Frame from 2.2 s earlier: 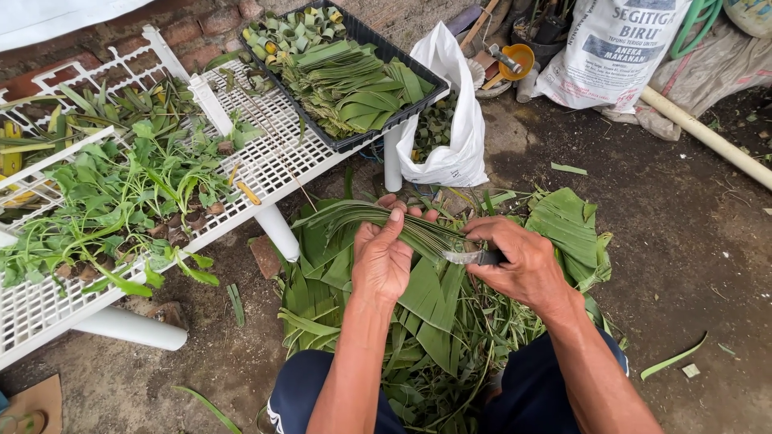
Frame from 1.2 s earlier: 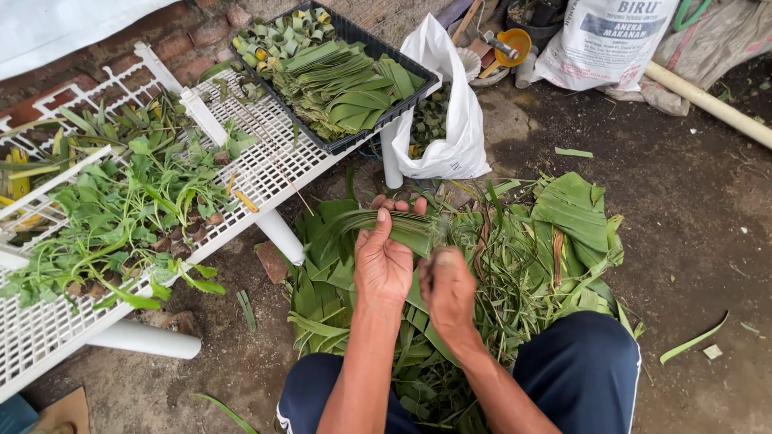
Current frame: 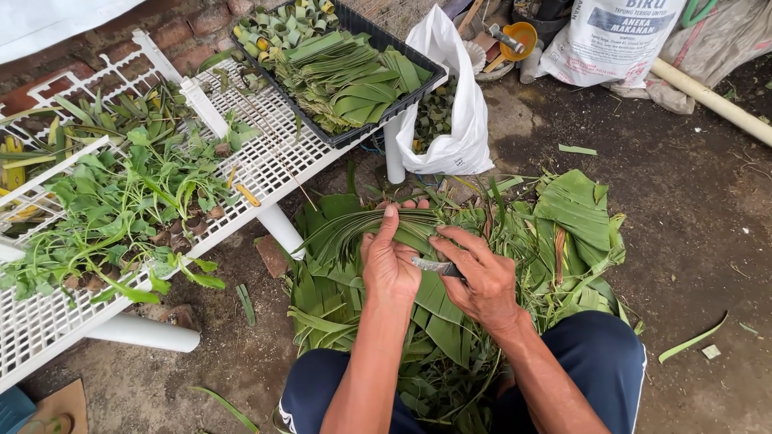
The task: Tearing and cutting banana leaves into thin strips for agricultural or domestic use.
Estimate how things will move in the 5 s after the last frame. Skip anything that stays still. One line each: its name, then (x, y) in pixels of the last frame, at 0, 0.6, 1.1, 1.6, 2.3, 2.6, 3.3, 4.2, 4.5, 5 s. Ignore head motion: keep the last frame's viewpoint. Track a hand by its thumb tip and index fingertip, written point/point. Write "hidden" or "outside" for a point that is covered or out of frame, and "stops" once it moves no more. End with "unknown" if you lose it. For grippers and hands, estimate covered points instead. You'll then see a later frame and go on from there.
small black-handled knife: (442, 268) (458, 242) (453, 222) (454, 228) (478, 251) (456, 249) (449, 259) (448, 255) (436, 259) (447, 252)
left hand: (389, 209)/(391, 209) (394, 212)/(389, 212) (400, 210)/(389, 216) (403, 216)/(393, 210) (392, 210)/(394, 211) (389, 211)/(394, 214) (389, 215)/(379, 224) (391, 221)/(383, 228) (392, 221)/(387, 228) (392, 218)/(390, 222)
right hand: (441, 252)/(430, 240) (449, 240)/(441, 228) (447, 233)/(445, 226) (454, 237)/(454, 232) (444, 257)/(470, 228) (420, 257)/(458, 228) (433, 258)/(430, 248) (445, 259)/(431, 250) (442, 263)/(425, 249) (441, 260)/(440, 250)

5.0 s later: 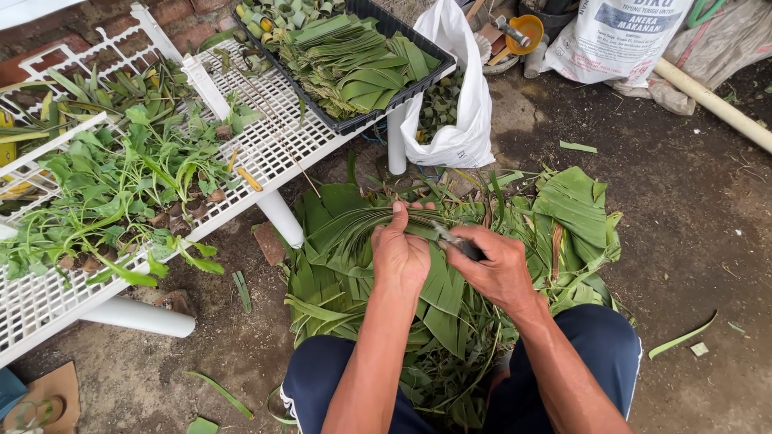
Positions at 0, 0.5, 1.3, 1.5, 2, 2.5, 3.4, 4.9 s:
small black-handled knife: (454, 240) (460, 224) (455, 224) (454, 224) (450, 224) (507, 213) (473, 224) (470, 228)
bundle of banana leaf strips: (384, 221) (391, 207) (408, 207) (403, 207) (403, 205) (398, 199) (408, 207) (408, 213)
left hand: (397, 205)/(395, 209) (403, 197)/(398, 186) (408, 197)/(406, 182) (407, 200)/(407, 184) (418, 201)/(413, 186) (457, 210)/(440, 183) (412, 200)/(414, 185) (424, 207)/(423, 196)
right hand: (447, 248)/(447, 238) (419, 249)/(451, 217) (478, 249)/(457, 243) (490, 248)/(469, 240) (456, 235)/(441, 239) (481, 216)/(478, 212) (481, 244)/(459, 237) (474, 243)/(460, 238)

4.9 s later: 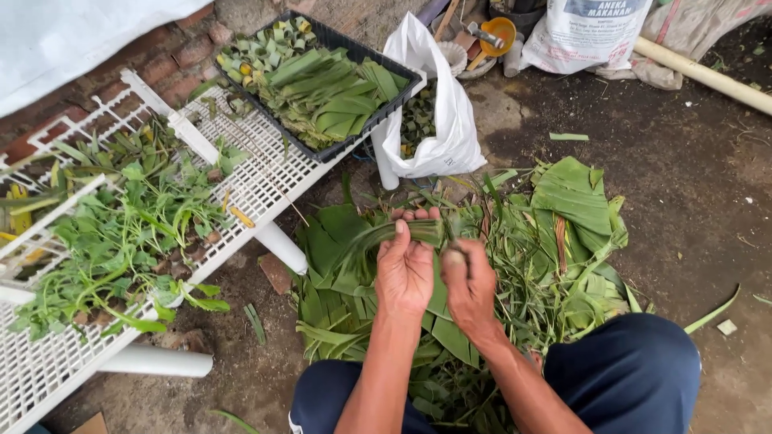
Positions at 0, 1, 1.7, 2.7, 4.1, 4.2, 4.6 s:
small black-handled knife: (450, 237) (492, 229) (465, 297) (507, 279) (467, 206) stops
bundle of banana leaf strips: (388, 231) (386, 238) (394, 233) (467, 228) (460, 179) stops
left hand: (402, 224)/(401, 213) (426, 225)/(421, 218) (402, 233)/(408, 231) (466, 262)/(474, 269) (444, 204)/(442, 209) (443, 203)/(439, 208) (439, 203)/(448, 213)
right hand: (455, 252)/(442, 249) (452, 248)/(459, 234) (446, 291)/(440, 297) (512, 270)/(479, 263) (475, 201)/(457, 191) stops

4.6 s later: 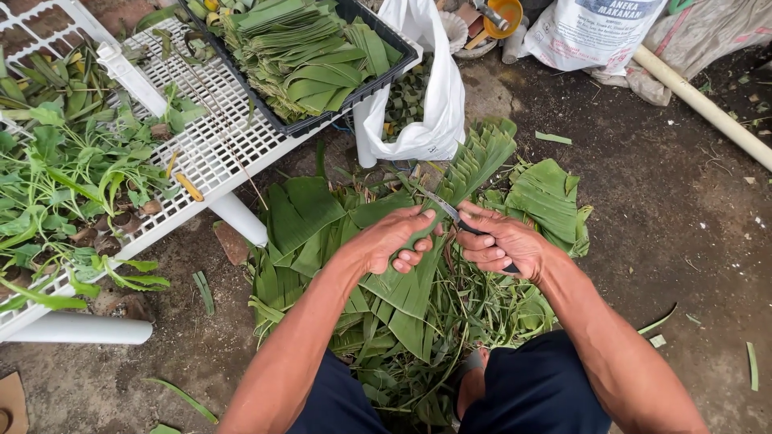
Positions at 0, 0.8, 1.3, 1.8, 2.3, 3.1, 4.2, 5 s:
small black-handled knife: (460, 221) (469, 221) (472, 222) (468, 227) (470, 239) (471, 272) (519, 250) (458, 284)
bundle of banana leaf strips: (456, 186) (467, 187) (466, 189) (435, 221) (423, 260) (418, 302) (378, 372) (411, 268)
left hand: (433, 213)/(439, 222) (448, 215)/(455, 227) (450, 220)/(448, 217) (410, 174)/(458, 230) (448, 242)/(421, 226) (473, 298)/(443, 269) (408, 376)/(393, 369) (416, 240)/(410, 225)
right hand: (468, 213)/(454, 200) (478, 220)/(457, 199) (481, 221)/(460, 198) (468, 230)/(450, 196) (470, 247)/(455, 213) (488, 280)/(475, 283) (542, 277)/(531, 274) (427, 295)/(423, 296)

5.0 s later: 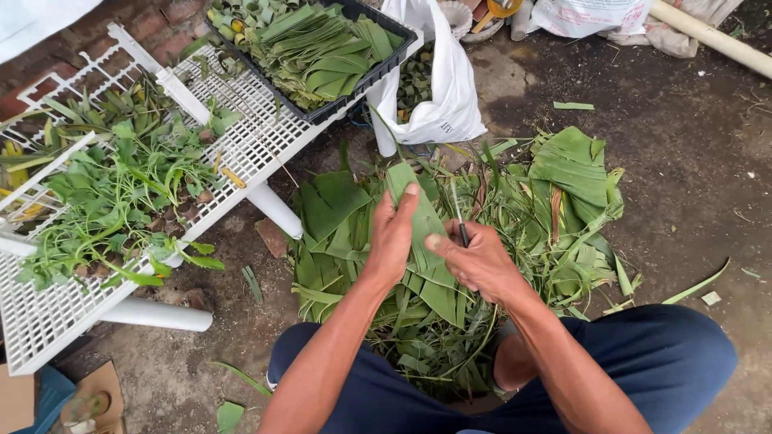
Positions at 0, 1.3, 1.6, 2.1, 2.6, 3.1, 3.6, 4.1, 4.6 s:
small black-handled knife: (462, 227) (657, 222) (683, 232) (612, 214) (535, 243) (616, 212) (586, 251) (572, 228) (530, 262)
bundle of banana leaf strips: (419, 217) (607, 199) (635, 210) (571, 191) (499, 234) (610, 185) (555, 236) (539, 211) (495, 241)
small stack of short banana leaf pieces: hidden hidden (410, 230) (443, 236) (475, 277) (457, 285) (312, 21) (317, 30) (339, 43)
left hand: (417, 187)/(415, 182) (454, 260)/(418, 215) (407, 245)/(405, 230) (446, 226)/(447, 214) (485, 268)/(467, 251) (443, 295)/(445, 280) (306, 55)/(305, 63) (326, 52)/(300, 46) (493, 280)/(489, 268)
right hand: (435, 237)/(434, 243) (611, 234)/(614, 248) (643, 248)/(636, 254) (572, 214)/(575, 233) (513, 261)/(500, 249) (588, 211)/(582, 217) (556, 263)/(539, 276) (538, 239)/(529, 251) (511, 271)/(517, 283)

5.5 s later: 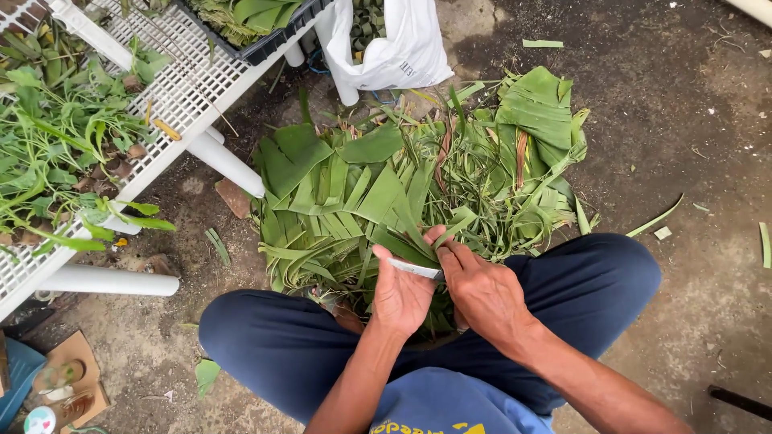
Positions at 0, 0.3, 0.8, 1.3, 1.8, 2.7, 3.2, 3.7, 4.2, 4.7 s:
small black-handled knife: (432, 272) (444, 274) (536, 245) (543, 225) (540, 227) (534, 231) (537, 226) (504, 226) (508, 224) (504, 231)
bundle of banana leaf strips: (407, 246) (408, 240) (418, 246) (432, 256) (438, 261) (428, 258) stops
single narrow banana leaf strip: hidden hidden hidden hidden hidden (474, 255) (482, 271) (459, 264) (458, 259) (468, 260)
left hand: (372, 244)/(417, 221) (390, 231)/(414, 217) (404, 224)/(426, 214) (434, 235)/(455, 232) (423, 224)/(463, 237) (420, 225)/(451, 237) (444, 255)/(454, 240) (457, 270)/(456, 249) (454, 270)/(453, 250) (452, 265)/(447, 245)
right hand: (449, 266)/(440, 248) (440, 286)/(442, 241) (507, 237)/(515, 228) (509, 220)/(509, 234) (512, 232)/(521, 202) (500, 251)/(504, 240) (502, 247)/(499, 233) (465, 247)/(467, 224) (467, 243)/(472, 232) (470, 258)/(471, 247)

